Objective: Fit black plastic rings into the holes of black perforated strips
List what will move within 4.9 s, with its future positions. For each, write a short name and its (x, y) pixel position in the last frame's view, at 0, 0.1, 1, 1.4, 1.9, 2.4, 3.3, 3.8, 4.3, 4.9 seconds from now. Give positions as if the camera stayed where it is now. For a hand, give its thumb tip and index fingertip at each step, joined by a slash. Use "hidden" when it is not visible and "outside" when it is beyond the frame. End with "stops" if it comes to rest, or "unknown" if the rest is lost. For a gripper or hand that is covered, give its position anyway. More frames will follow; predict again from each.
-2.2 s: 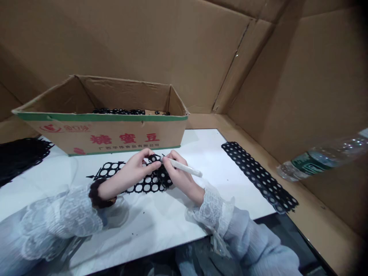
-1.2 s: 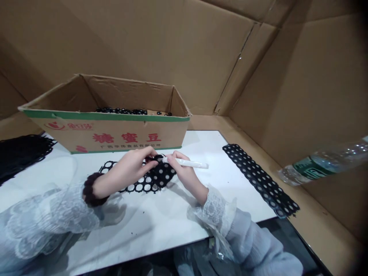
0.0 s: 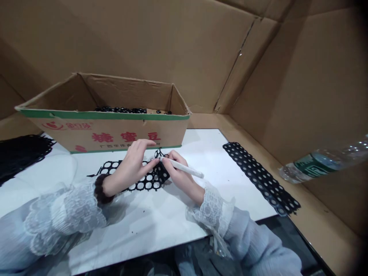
black perforated strip: (149, 179) (149, 178) (146, 177) (145, 178) (145, 179) (146, 172) (146, 176) (146, 177) (146, 179) (142, 173)
white pen-shaped tool: (184, 168) (184, 168) (188, 162) (186, 163) (183, 163) (186, 162) (184, 160) (182, 163) (183, 161) (185, 159)
left hand: (157, 159)/(157, 149) (158, 158)/(156, 157) (157, 159)/(151, 166) (159, 162)/(158, 162) (161, 164)/(159, 160) (147, 148)/(144, 150) (154, 155)/(152, 160) (156, 161)/(157, 165) (161, 166)/(158, 166) (97, 94)/(93, 80)

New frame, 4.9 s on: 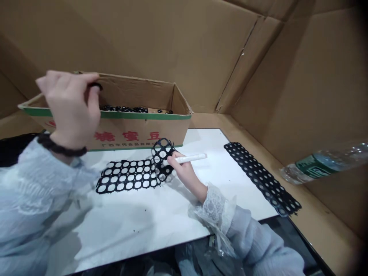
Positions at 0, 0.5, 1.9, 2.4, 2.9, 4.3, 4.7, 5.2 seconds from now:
black perforated strip: (144, 172) (148, 177) (148, 179) (148, 178) (148, 178) (146, 179) (150, 182) (143, 178)
left hand: (100, 93)/(97, 79) (158, 163)/(156, 163) (161, 164)/(164, 164) (161, 162)/(163, 161) (161, 161)/(162, 162) (150, 151)/(149, 155) (159, 169)/(152, 174) (119, 108)/(118, 112)

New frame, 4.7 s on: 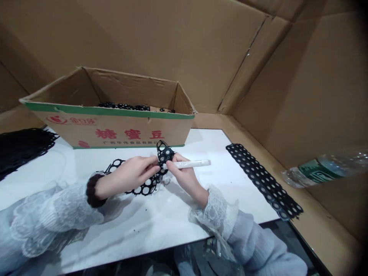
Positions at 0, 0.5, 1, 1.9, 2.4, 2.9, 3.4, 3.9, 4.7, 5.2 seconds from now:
black perforated strip: (151, 182) (144, 177) (146, 177) (151, 180) (152, 180) (153, 181) (152, 183) (146, 178) (152, 181) (152, 181)
left hand: (161, 168)/(153, 174) (122, 105)/(121, 110) (135, 130)/(134, 135) (162, 161)/(158, 166) (163, 162)/(164, 165) (162, 164)/(164, 164) (160, 162)/(157, 152) (116, 86)/(117, 78) (165, 161)/(162, 165) (164, 161)/(164, 161)
right hand: (168, 162)/(178, 171) (170, 160)/(180, 168) (169, 162)/(180, 169) (171, 158)/(178, 168) (172, 158)/(181, 168) (170, 159)/(176, 167) (169, 159)/(178, 168) (170, 159)/(179, 168) (174, 157)/(182, 161) (170, 160)/(177, 167)

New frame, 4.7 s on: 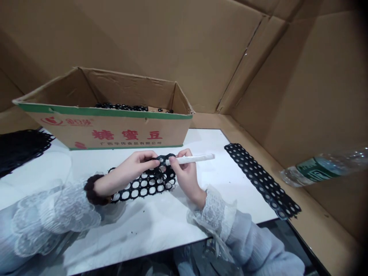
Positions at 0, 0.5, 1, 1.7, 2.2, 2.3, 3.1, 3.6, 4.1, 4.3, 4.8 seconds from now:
left hand: (162, 162)/(160, 166) (162, 161)/(162, 162) (160, 159)/(157, 162) (162, 161)/(159, 165) (161, 164)/(160, 164) (162, 164)/(160, 165) (163, 163)/(158, 158) (122, 112)/(119, 109) (163, 167)/(164, 162) (159, 159)/(154, 163) (161, 161)/(153, 166)
right hand: (172, 158)/(180, 161) (168, 160)/(175, 167) (170, 157)/(177, 162) (169, 159)/(175, 166) (174, 154)/(180, 162) (174, 154)/(181, 163) (167, 161)/(174, 167) (173, 154)/(179, 161) (168, 157)/(174, 164) stops

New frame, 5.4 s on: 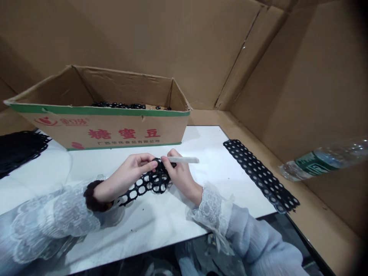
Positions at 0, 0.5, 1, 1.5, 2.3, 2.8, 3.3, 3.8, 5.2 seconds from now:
black perforated strip: (151, 179) (151, 176) (152, 173) (153, 176) (152, 177) (154, 175) (153, 172) (153, 177) (156, 179)
white pen-shaped tool: (182, 159) (188, 156) (196, 154) (192, 154) (189, 156) (190, 152) (188, 151) (187, 153) (190, 160)
left hand: (160, 162)/(158, 167) (154, 155)/(153, 155) (130, 104)/(132, 107) (164, 156)/(161, 154) (162, 159)/(163, 158) (156, 151)/(154, 143) (103, 82)/(104, 79) (160, 156)/(155, 159) (161, 159)/(160, 155)
right hand: (164, 158)/(171, 166) (168, 154)/(173, 161) (178, 147)/(182, 157) (173, 150)/(176, 158) (169, 154)/(172, 162) (170, 151)/(174, 159) (170, 152)/(176, 160) (168, 153)/(173, 161) (169, 155)/(171, 164)

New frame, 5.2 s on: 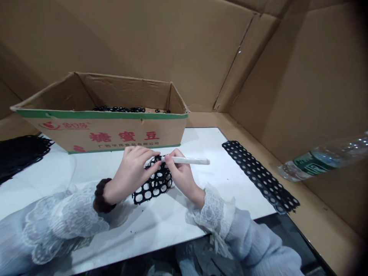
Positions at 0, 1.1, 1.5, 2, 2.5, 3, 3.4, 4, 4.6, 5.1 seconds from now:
black perforated strip: (155, 180) (153, 177) (136, 160) (111, 151) outside outside stops
white pen-shaped tool: (189, 161) (190, 155) (206, 152) (172, 161) hidden hidden hidden (253, 147) (243, 152) hidden
black perforated strip with rings: (259, 175) (259, 175) (259, 175) (259, 175) (259, 175) (259, 175) (259, 175) (244, 162) (246, 171) (160, 195)
left hand: (160, 161)/(159, 156) (155, 163)/(151, 165) (128, 145)/(127, 146) (89, 129)/(93, 130) unknown
right hand: (168, 156)/(170, 165) (173, 153)/(173, 161) (183, 148)/(180, 150) (153, 184)/(154, 169) (59, 139)/(80, 145) outside (139, 167)/(127, 169) (238, 153)/(239, 151) (238, 155)/(240, 160) (184, 176)/(187, 176)

